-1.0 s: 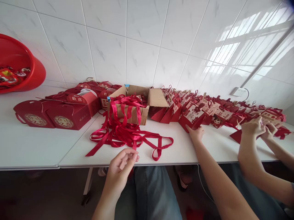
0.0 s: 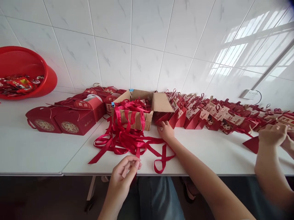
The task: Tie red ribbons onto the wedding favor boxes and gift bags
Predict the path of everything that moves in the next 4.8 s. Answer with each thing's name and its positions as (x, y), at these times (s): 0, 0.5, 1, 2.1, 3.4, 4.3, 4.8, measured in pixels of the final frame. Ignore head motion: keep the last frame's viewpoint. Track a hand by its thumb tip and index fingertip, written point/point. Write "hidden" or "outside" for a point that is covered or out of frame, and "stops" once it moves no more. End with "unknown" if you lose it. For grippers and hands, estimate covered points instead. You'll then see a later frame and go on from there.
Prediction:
cardboard box of ribbons: (134, 110) (134, 110) (137, 106) (134, 107) (135, 110) (139, 107) (140, 107)
pile of loose red ribbons: (129, 142) (129, 142) (129, 142) (129, 142) (129, 142) (129, 142) (129, 136)
left hand: (139, 161)/(140, 164) (134, 144)/(132, 144) (138, 120)/(136, 120) (128, 137)/(132, 136) (135, 134)/(138, 122) (134, 117)/(132, 105) (127, 112)/(126, 104)
right hand: (158, 127)/(159, 125) (156, 128)/(156, 126) (158, 128)/(157, 125) (153, 139)/(163, 115) (150, 130)/(149, 122) (151, 131)/(149, 124) (133, 137)/(128, 133)

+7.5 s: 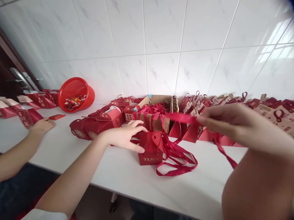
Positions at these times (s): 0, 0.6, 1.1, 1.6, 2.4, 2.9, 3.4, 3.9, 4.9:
red favor box with cord handle: (151, 149) (148, 148) (146, 145) (146, 145) (144, 142) (147, 143) (152, 138) (152, 141) (150, 142)
red satin ribbon: (195, 120) (175, 133) (168, 135) (165, 137) (158, 117) (201, 114) (161, 128) (151, 128) (141, 111)
left hand: (143, 149)/(147, 133) (142, 154)/(144, 158) (145, 139)/(148, 140) (152, 137)/(154, 142) (152, 118)/(150, 125) (149, 140)/(141, 133) (150, 130)/(143, 133) (149, 131)/(143, 135) (128, 90)/(127, 90)
right hand: (199, 124)/(205, 131) (174, 131)/(186, 136) (171, 135)/(183, 135) (172, 137)/(182, 135) (158, 117)/(161, 123) (243, 82)/(237, 82) (157, 125)/(166, 130) (154, 130)/(161, 133) (173, 129)/(176, 131)

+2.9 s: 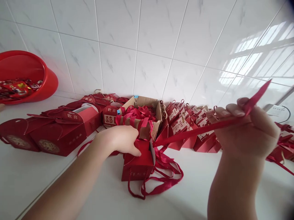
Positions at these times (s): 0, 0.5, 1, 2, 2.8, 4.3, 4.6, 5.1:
red favor box with cord handle: (138, 161) (147, 157) (146, 159) (145, 164) stops
red satin ribbon: (202, 130) (154, 140) (142, 139) (132, 118) (126, 118) (163, 110) (168, 112) (172, 110)
left hand: (138, 155)/(129, 146) (140, 141)/(130, 146) (138, 142)/(130, 147) (119, 89)/(117, 89) (107, 82)/(106, 85) (178, 84)/(177, 85) (180, 93)/(175, 93) (174, 114)/(171, 116)
right hand: (248, 104)/(246, 104) (150, 137)/(161, 143) (145, 141)/(153, 146) (166, 140)/(169, 143) (171, 128)/(183, 140) (167, 107)/(167, 102) (169, 108)/(169, 104) (176, 106)/(178, 108)

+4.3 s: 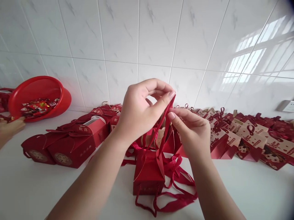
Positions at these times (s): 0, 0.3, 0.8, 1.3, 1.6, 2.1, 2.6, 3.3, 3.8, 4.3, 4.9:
red satin ribbon: (164, 119) (170, 121) (173, 118) (168, 136) (167, 137) (167, 136) (167, 121) (168, 122) (159, 132) (163, 127) (154, 163)
left hand: (176, 94)/(175, 95) (179, 103)/(174, 103) (176, 122)/(173, 124) (158, 112)/(153, 109) (159, 112)/(146, 112) (159, 110)/(151, 110) (174, 128)/(164, 117) (171, 126)/(161, 120) (158, 126)/(159, 117) (162, 123)/(163, 109) (105, 170)/(112, 156)
right hand: (168, 115)/(168, 111) (170, 116)/(170, 113) (177, 114)/(179, 116) (176, 120)/(177, 111) (176, 120)/(179, 111) (177, 118)/(179, 109) (172, 124)/(166, 124) (171, 124)/(169, 126) (171, 136)/(161, 139) (168, 129)/(163, 129) (208, 169)/(205, 170)

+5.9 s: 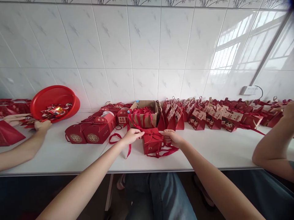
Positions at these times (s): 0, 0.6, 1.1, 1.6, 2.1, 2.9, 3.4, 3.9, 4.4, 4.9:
red favor box with cord handle: (153, 142) (152, 145) (153, 146) (153, 147) (152, 149) (150, 149) (151, 149) (151, 149) (150, 150) (148, 155)
red satin ribbon: (152, 133) (152, 136) (154, 132) (156, 132) (150, 135) (149, 133) (151, 134) (150, 135) (150, 134) (152, 139)
left hand: (147, 132)/(140, 138) (143, 134)/(139, 143) (150, 127)/(148, 129) (157, 127)/(156, 129) (145, 135)/(143, 142) (152, 124)/(150, 126) (151, 136)/(149, 137) (148, 135)/(148, 136) (149, 133)/(149, 132) (150, 138)/(150, 139)
right hand: (160, 132)/(162, 137) (164, 134)/(167, 140) (160, 133)/(158, 133) (154, 133)/(155, 134) (151, 133)/(153, 136) (149, 132)/(149, 140) (151, 132)/(152, 132) (151, 138)/(148, 138) (149, 134)/(150, 141) (154, 136)/(152, 139)

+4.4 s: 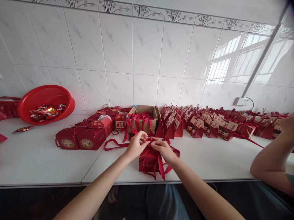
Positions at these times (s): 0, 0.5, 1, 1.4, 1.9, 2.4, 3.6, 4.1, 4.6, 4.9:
red favor box with cord handle: (150, 159) (147, 164) stops
red satin ribbon: (151, 142) (152, 147) (151, 148) (150, 147) (148, 147) (149, 146) (148, 143) stops
left hand: (149, 140)/(149, 139) (150, 146)/(149, 147) (149, 147)/(149, 147) (148, 148)/(149, 146) (149, 146)/(148, 147) (148, 142)/(147, 145) (144, 140)/(144, 139) (146, 138)/(148, 137) (145, 139)/(147, 134) (145, 140)/(146, 136)
right hand: (150, 142)/(150, 149) (155, 143)/(152, 147) (154, 147)/(155, 146) (152, 145)/(149, 145) (157, 151)/(145, 157) (158, 152)/(145, 159) (152, 143)/(152, 142) (149, 147)/(148, 148) (149, 147)/(149, 149) (151, 149)/(149, 153)

